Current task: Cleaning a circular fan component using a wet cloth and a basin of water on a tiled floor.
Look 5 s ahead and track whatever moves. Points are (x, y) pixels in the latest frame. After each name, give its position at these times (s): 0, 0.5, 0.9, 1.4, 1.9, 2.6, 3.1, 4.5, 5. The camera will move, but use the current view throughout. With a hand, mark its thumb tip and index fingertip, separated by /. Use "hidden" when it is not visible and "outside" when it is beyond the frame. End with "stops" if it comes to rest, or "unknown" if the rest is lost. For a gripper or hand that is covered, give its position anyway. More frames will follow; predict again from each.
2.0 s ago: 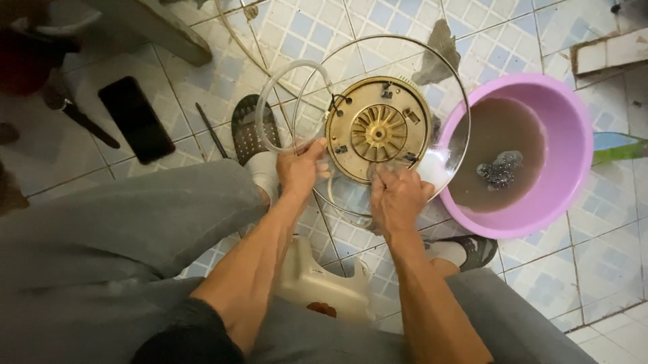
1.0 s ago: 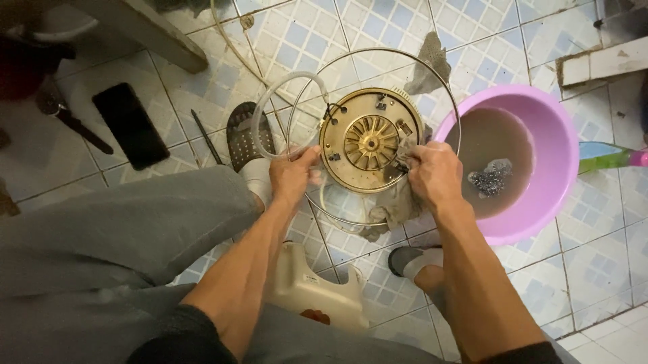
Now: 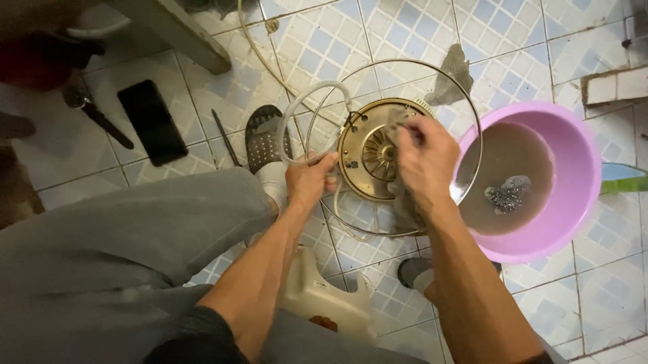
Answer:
grey wet cloth: (404, 192) (367, 155) (359, 149) (359, 148) (361, 145) (369, 144) (372, 153) (395, 163) (388, 157)
right hand: (392, 131)/(396, 126) (352, 134)/(357, 138) (340, 144)/(352, 146) (337, 146)/(345, 143) (364, 119)/(379, 122) (368, 120)/(377, 124) (371, 119)/(378, 127) (404, 112)/(409, 117) (378, 114)/(383, 116)

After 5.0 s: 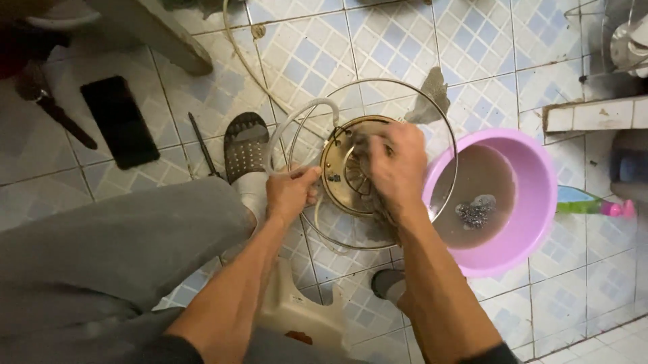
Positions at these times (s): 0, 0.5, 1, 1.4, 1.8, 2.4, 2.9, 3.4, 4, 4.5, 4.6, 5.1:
grey wet cloth: (373, 177) (399, 177) (392, 184) (390, 187) (391, 190) (358, 164) (365, 165) (362, 260) (371, 251) (334, 200) (334, 196) (349, 223)
right hand: (365, 134)/(369, 137) (437, 123)/(442, 116) (415, 143)/(420, 131) (403, 162)/(393, 142) (406, 162)/(408, 153) (348, 146)/(354, 137) (370, 159)/(365, 153) (368, 290)/(371, 299) (388, 255)/(394, 229) (335, 211)/(332, 188) (338, 212)/(335, 188) (354, 208)/(349, 205)

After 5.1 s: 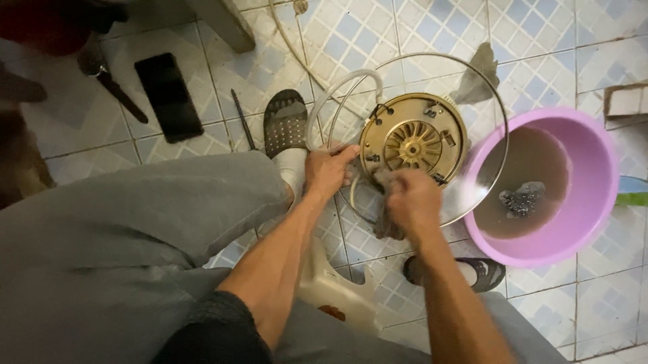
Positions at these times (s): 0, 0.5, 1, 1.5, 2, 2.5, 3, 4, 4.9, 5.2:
grey wet cloth: (387, 202) (382, 188) (379, 186) (379, 188) (380, 201) (383, 199) (369, 199) (360, 230) (361, 229) (370, 224)
right hand: (393, 187)/(388, 183) (380, 140)/(384, 125) (403, 134)/(386, 135) (424, 122)/(403, 137) (340, 161)/(342, 160) (388, 190)/(377, 180) (380, 184)/(388, 181) (356, 222)/(344, 210) (357, 229)/(345, 217) (356, 246)/(349, 237)

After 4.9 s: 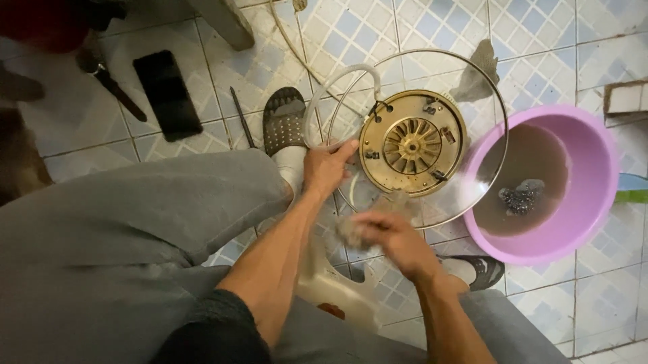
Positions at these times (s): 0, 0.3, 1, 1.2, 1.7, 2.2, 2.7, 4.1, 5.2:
grey wet cloth: (362, 226) (371, 222) (383, 182) (369, 186) (394, 246) (419, 200) (408, 194) (398, 218) (401, 200)
right hand: (358, 226)/(347, 214) (357, 244)/(350, 235) (383, 192)/(383, 181) (371, 207)/(367, 191) (408, 257)/(389, 241) (419, 205)/(437, 188) (406, 198)/(423, 184) (412, 218)/(410, 218) (415, 188)/(425, 183)

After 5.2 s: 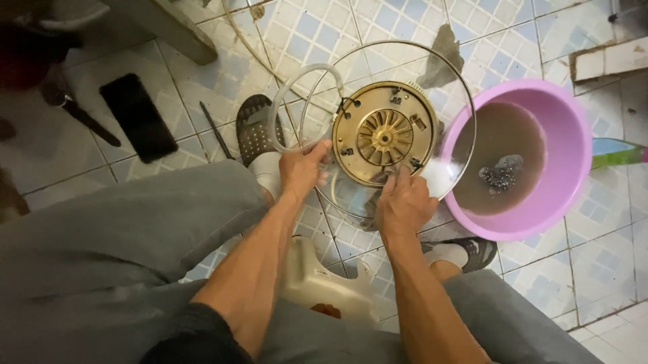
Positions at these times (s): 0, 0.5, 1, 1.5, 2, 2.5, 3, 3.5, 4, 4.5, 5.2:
grey wet cloth: (380, 192) (379, 187) (371, 179) (426, 198) (418, 181) (424, 174) (432, 172) (426, 162) (432, 161) (448, 172) (408, 203)
left hand: (328, 145)/(325, 150) (329, 144)/(326, 153) (329, 144)/(325, 152) (330, 140)/(325, 149) (329, 140)/(324, 149) (331, 145)/(325, 153) (332, 144)/(326, 148) (331, 144)/(326, 148) (331, 145)/(326, 151) (331, 137)/(326, 140) (317, 140)/(302, 138)
right hand: (391, 178)/(400, 172) (384, 180)/(387, 178) (372, 183)/(373, 183) (448, 182)/(450, 175) (422, 152)/(421, 148) (430, 130)/(430, 130) (413, 112)/(413, 112) (413, 111)/(417, 111) (439, 129)/(436, 120) (473, 170)/(476, 162) (426, 208)/(438, 210)

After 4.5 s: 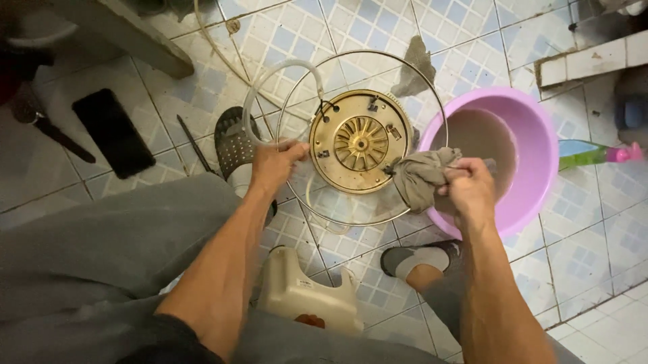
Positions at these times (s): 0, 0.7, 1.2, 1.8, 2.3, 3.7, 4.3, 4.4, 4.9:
round glass lid with brass fan: (360, 143) (357, 148) (357, 149) (353, 143) (340, 133) stops
grey wet cloth: (423, 176) (386, 208) (383, 210) (361, 207) (328, 198) (380, 217) (343, 171) (334, 169) (376, 176)
left hand: (309, 146)/(304, 148) (295, 149)/(280, 147) (321, 192)/(313, 200) (300, 174)/(298, 168) (279, 141)/(277, 140) (283, 161)/(286, 155) (283, 156)/(285, 154) stops
right hand: (447, 173)/(450, 166) (404, 212)/(416, 213) (400, 212)/(410, 205) (375, 213)/(389, 191) (341, 207)/(357, 192) (410, 222)/(412, 207) (339, 189)/(347, 173) (332, 190)/(335, 173) (378, 194)/(374, 175)

